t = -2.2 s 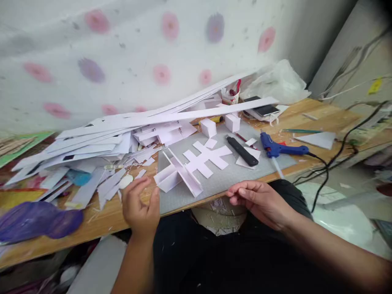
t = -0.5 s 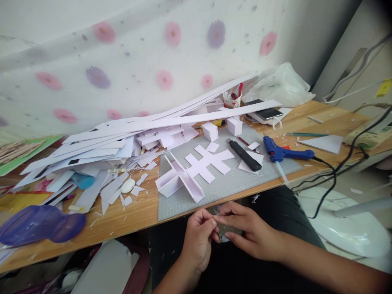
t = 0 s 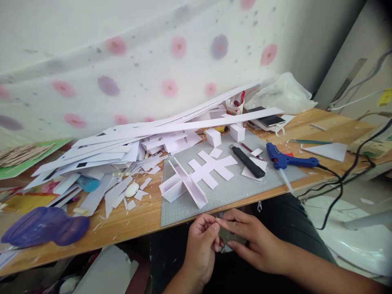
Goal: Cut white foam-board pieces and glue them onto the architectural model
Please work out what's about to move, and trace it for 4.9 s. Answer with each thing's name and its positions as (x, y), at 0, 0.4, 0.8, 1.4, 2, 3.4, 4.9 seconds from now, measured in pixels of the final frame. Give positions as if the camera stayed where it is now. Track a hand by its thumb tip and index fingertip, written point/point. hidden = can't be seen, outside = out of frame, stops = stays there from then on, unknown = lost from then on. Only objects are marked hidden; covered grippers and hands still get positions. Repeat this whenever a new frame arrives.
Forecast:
left hand: (219, 221)/(217, 226) (221, 224)/(216, 232) (219, 226)/(216, 231) (217, 222)/(217, 219) (215, 222)/(218, 228) (216, 231)/(220, 238) (205, 227)/(213, 224)
right hand: (232, 244)/(213, 223) (235, 250)/(217, 227) (236, 255)/(216, 229) (250, 240)/(222, 221) (246, 237)/(221, 222) (253, 220)/(225, 219) (251, 174)/(249, 164)

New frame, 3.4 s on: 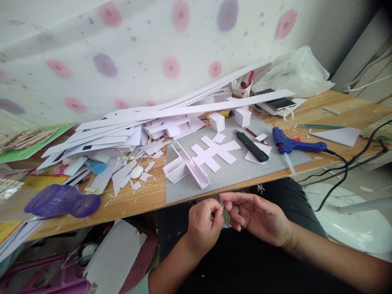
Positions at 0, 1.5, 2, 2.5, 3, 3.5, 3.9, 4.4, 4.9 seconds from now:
black utility knife: (251, 146) (249, 146) (244, 138) (232, 133) (229, 139) stops
white foam-board piece: (258, 154) (258, 154) (258, 154) (258, 154) (254, 150) (238, 183) (216, 202) (213, 181) (211, 181)
left hand: (217, 208)/(221, 213) (207, 205)/(214, 202) (173, 193)/(177, 189) (169, 188)/(171, 185) (170, 188)/(170, 185) (187, 210)/(188, 205) (209, 207)/(214, 213) (190, 189)/(196, 184) (197, 187)/(199, 180)
right hand: (254, 197)/(226, 197) (253, 157)/(252, 148) (248, 143)/(247, 138) (230, 144)/(229, 134) (253, 160)/(254, 145) (237, 196)/(231, 171) (225, 204)/(219, 175) (226, 175)/(223, 176) (222, 176)/(219, 176)

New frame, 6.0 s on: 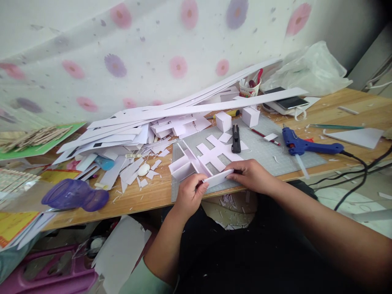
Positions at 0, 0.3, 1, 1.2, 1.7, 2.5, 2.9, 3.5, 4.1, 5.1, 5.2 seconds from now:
black utility knife: (236, 139) (236, 139) (236, 139) (236, 139) (244, 138) (236, 193) (232, 192) (232, 193) (242, 197) (252, 187) (252, 187)
white foam-board piece: (219, 178) (218, 178) (218, 179) (218, 178) (218, 179) (217, 178) (218, 178) (217, 178) (228, 179) (238, 170) (238, 170)
left hand: (206, 183)/(208, 182) (209, 185)/(207, 182) (209, 181)/(208, 187) (208, 180)/(208, 186) (209, 181)/(208, 186) (209, 182)/(209, 185) (209, 182)/(209, 187) (209, 182)/(211, 183) (220, 187)/(221, 190) (231, 176)/(231, 180) (231, 176)/(231, 180)
right hand: (228, 175)/(224, 176) (228, 176)/(224, 177) (232, 163)/(227, 161) (239, 138)/(237, 135) (237, 139)/(239, 130) (233, 205)/(225, 189) (230, 199)/(232, 204) (231, 199)/(237, 201) (245, 207)/(246, 203) (255, 195)/(261, 194) (255, 195)/(261, 194)

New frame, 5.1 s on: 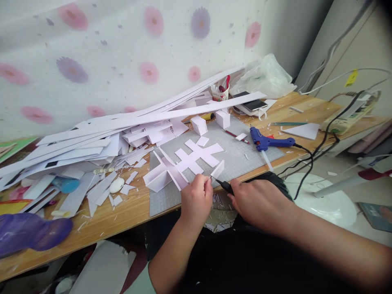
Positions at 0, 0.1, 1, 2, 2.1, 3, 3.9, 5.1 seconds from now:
black utility knife: (228, 188) (228, 188) (228, 190) (228, 192) (228, 191) (243, 152) (237, 158) (237, 158)
white foam-board piece: (214, 173) (214, 174) (215, 172) (214, 172) (215, 171) (177, 194) (176, 186) (213, 204)
left hand: (208, 180)/(209, 184) (208, 181)/(209, 184) (210, 176)/(210, 179) (209, 177)/(209, 179) (209, 176)/(209, 179) (170, 192)/(172, 198) (170, 178)/(169, 188) (206, 216)/(211, 205)
right hand: (231, 195)/(237, 193) (231, 195)/(236, 193) (232, 195)/(234, 193) (233, 195)/(234, 197) (232, 195)/(233, 196) (229, 145)/(229, 147) (194, 209)/(179, 199) (215, 200)/(212, 204)

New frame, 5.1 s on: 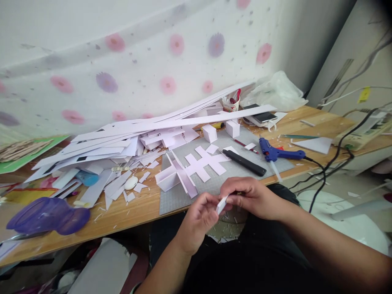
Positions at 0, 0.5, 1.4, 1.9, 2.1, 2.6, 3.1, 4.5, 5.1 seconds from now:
black utility knife: (245, 163) (237, 158) (243, 220) (241, 222) (242, 223) (242, 226) (241, 225) (241, 221) (246, 209)
white foam-board piece: (222, 204) (222, 208) (223, 211) (224, 215) (225, 217) (226, 227) (226, 231) stops
left hand: (216, 213)/(220, 206) (230, 221)/(220, 197) (231, 230)/(221, 199) (231, 234)/(222, 203) (232, 237)/(221, 206) (234, 247)/(224, 217) (235, 251)/(225, 222) (233, 249)/(223, 223) (231, 250)/(224, 221)
right hand: (224, 200)/(221, 205) (238, 162)/(235, 153) (240, 217)/(246, 222) (239, 217)/(246, 223) (240, 219)/(247, 225) (239, 224)/(245, 229) (245, 229)/(244, 228) (243, 226)/(243, 227) (235, 218)/(238, 220)

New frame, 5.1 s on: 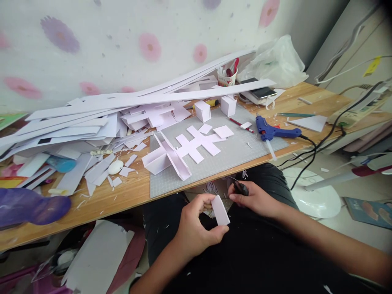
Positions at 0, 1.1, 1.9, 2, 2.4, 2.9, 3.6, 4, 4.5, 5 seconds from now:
black utility knife: (240, 188) (235, 202) (234, 195) (233, 194) (236, 198) (235, 202) (232, 197) (232, 200) stops
white foam-board piece: (220, 211) (219, 214) (214, 204) (215, 204) (217, 207) (213, 202) (217, 207) stops
left hand: (224, 226)/(217, 201) (226, 234)/(216, 201) (219, 214)/(208, 193) (221, 216)/(208, 194) (210, 211)/(217, 205) (216, 217)/(207, 203) (220, 222)/(204, 211) (219, 221)/(204, 211) (217, 220)/(204, 211) (218, 223)/(204, 214)
right hand: (228, 196)/(231, 198) (238, 202)/(231, 202) (223, 210)/(227, 208) (221, 212)/(227, 209) (224, 207)/(225, 207) (235, 204)/(229, 205) stops

